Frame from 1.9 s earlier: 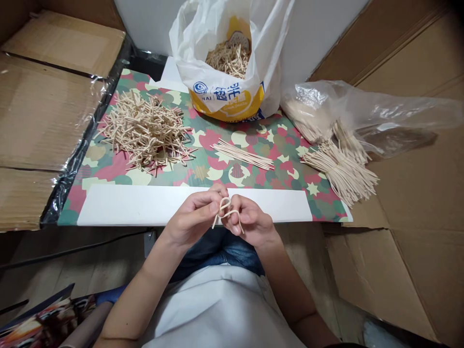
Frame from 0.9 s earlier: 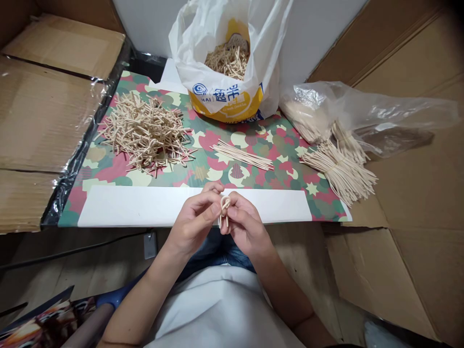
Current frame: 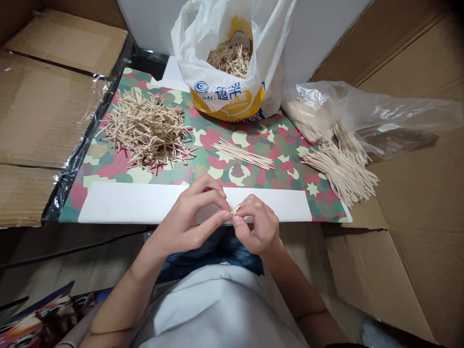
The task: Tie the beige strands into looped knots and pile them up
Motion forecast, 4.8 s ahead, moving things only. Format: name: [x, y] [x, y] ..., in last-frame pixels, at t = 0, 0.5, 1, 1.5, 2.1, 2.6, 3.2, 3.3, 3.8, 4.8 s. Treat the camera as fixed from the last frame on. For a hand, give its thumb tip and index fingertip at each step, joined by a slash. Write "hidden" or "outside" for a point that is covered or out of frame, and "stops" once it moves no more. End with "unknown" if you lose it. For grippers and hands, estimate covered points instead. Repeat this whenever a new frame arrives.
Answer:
beige strand: [233, 211] [231, 213] [228, 215] [232, 207] [232, 208] [229, 200] [233, 199] stops
left hand: [229, 214]/[230, 217] [229, 219]/[228, 219] [231, 217]/[230, 222] [229, 208]/[227, 206] [225, 214]/[229, 210] [228, 199]/[227, 207] [229, 197]/[229, 203] [230, 198]/[230, 203] [233, 197]/[232, 202] [235, 201]/[230, 205]
right hand: [236, 218]/[236, 223] [234, 218]/[239, 225] [229, 218]/[232, 217] [232, 211]/[238, 214] [230, 211]/[237, 214] [240, 200]/[243, 197] [236, 203]/[232, 205] [239, 202]/[233, 207] [240, 201]/[239, 209] [238, 204]/[236, 212]

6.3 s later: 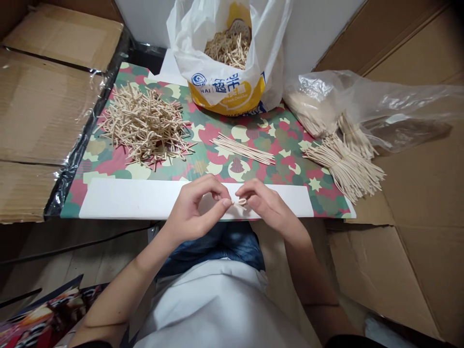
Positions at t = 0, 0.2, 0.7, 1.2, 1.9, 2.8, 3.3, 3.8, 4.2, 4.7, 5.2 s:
beige strand: [240, 202] [237, 202] [234, 201] [235, 199] [233, 197] hidden hidden [231, 194] [230, 194] [228, 193] [235, 197]
left hand: [231, 203]/[230, 204] [231, 207]/[233, 205] [229, 200]/[229, 203] [232, 199]/[232, 199] [227, 199]/[231, 196] [229, 202]/[235, 197] [231, 200]/[224, 200] [225, 196]/[225, 196] [226, 201]/[222, 203] [224, 196]/[224, 198] [227, 198]/[228, 199]
right hand: [244, 198]/[238, 203] [233, 206]/[236, 213] [234, 201]/[233, 212] [234, 199]/[238, 211] [237, 199]/[242, 214] [241, 196]/[245, 208] [235, 198]/[242, 208] [233, 196]/[238, 208] [230, 198]/[241, 209] [231, 194]/[237, 208] [243, 185]/[238, 203]

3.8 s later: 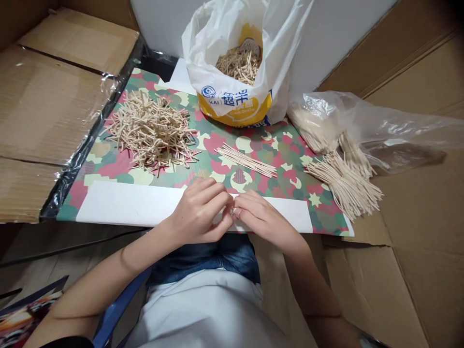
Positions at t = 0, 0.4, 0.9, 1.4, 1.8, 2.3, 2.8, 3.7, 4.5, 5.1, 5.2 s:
beige strand: [233, 207] [233, 207] [232, 206] [238, 211] [235, 213] [238, 217] [235, 218] [232, 216] [228, 207] [226, 212] [226, 215]
left hand: [228, 209]/[228, 209] [228, 214]/[224, 215] [227, 208]/[227, 211] [231, 212]/[232, 213] [229, 216]/[232, 211] [228, 217]/[228, 221] [226, 221]/[224, 228] [218, 219]/[217, 223] [213, 211]/[213, 209] [224, 212]/[221, 215] [222, 211]/[220, 217]
right hand: [236, 209]/[240, 222] [233, 210]/[243, 223] [234, 207]/[239, 221] [247, 199]/[240, 216] [242, 213]/[246, 223] [244, 206]/[241, 223] [230, 221]/[242, 234] [235, 205]/[234, 229] [233, 215]/[237, 218] [230, 215]/[235, 223] [232, 217]/[237, 226]

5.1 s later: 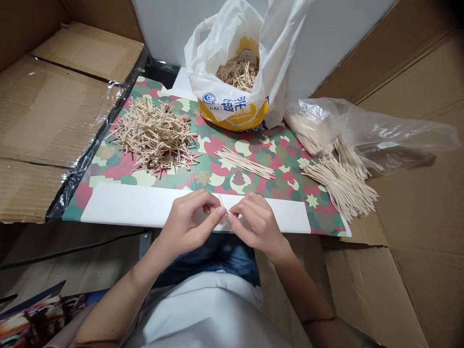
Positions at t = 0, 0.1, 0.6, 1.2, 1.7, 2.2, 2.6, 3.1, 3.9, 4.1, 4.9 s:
beige strand: [226, 212] [226, 214] [227, 215] [232, 221] [230, 228] [232, 218] [239, 215] [215, 198] [231, 215] [230, 216] [235, 199]
left hand: [224, 212]/[221, 214] [222, 210]/[220, 216] [221, 208]/[217, 215] [218, 220]/[226, 216] [221, 228]/[231, 223] [230, 211]/[229, 217] [211, 197]/[210, 201] [176, 175]/[177, 180] [201, 194]/[218, 205] [228, 213]/[220, 222] [234, 198]/[239, 200]
right hand: [230, 215]/[235, 223] [232, 217]/[236, 226] [239, 221]/[243, 234] [244, 224]/[243, 224] [238, 230]/[240, 235] [239, 218]/[241, 229] [250, 218]/[254, 230] [260, 220]/[263, 232] [230, 219]/[236, 226] [235, 217]/[238, 224] [236, 200]/[235, 210]

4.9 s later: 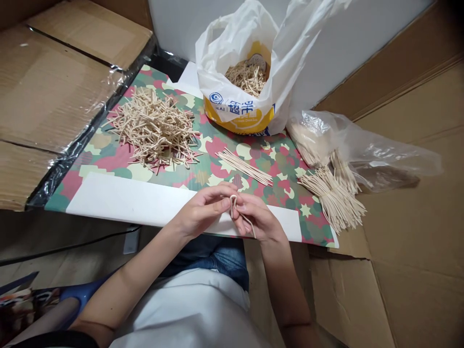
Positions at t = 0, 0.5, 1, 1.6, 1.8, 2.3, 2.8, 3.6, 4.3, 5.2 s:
beige strand: [234, 204] [228, 204] [230, 207] [233, 210] [237, 210] [233, 210] [239, 215] [236, 218] [234, 221] [238, 211]
left hand: [235, 204]/[239, 205] [232, 203]/[230, 205] [229, 209]/[227, 210] [229, 207]/[230, 209] [233, 212]/[236, 219] [232, 212]/[231, 218] [238, 213]/[234, 214] [236, 224]/[232, 225] [243, 217]/[233, 223] [238, 213]/[235, 220]
right hand: [235, 205]/[233, 215] [227, 212]/[223, 216] [228, 213]/[225, 221] [256, 216]/[253, 222] [247, 208]/[243, 215] [237, 210]/[233, 215] [245, 215]/[247, 221] [235, 223]/[242, 228] [238, 219]/[246, 226] [240, 211]/[244, 210]

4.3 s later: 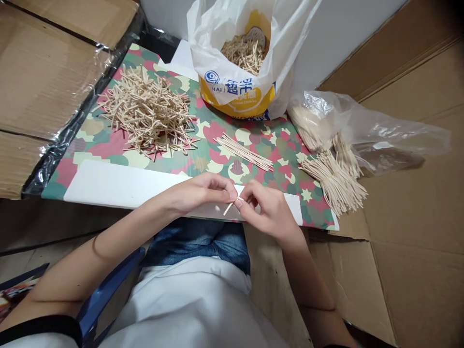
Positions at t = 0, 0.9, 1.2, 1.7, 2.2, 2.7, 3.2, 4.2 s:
beige strand: [233, 203] [237, 193] [237, 186] [240, 188] [242, 192] [237, 201] [235, 209] [238, 204]
left hand: [243, 198]/[233, 205] [238, 195]/[235, 203] [236, 187]/[237, 196] [238, 185]/[239, 194] [241, 194]/[242, 201] [238, 205]/[240, 208] [238, 215]/[240, 210] [241, 194]/[232, 201]
right hand: [238, 202]/[246, 208] [240, 194]/[244, 193] [252, 195]/[257, 192] [240, 194]/[241, 195] [240, 199]/[245, 198] [239, 206]/[245, 209] [240, 216]/[243, 215] [239, 210]/[244, 212]

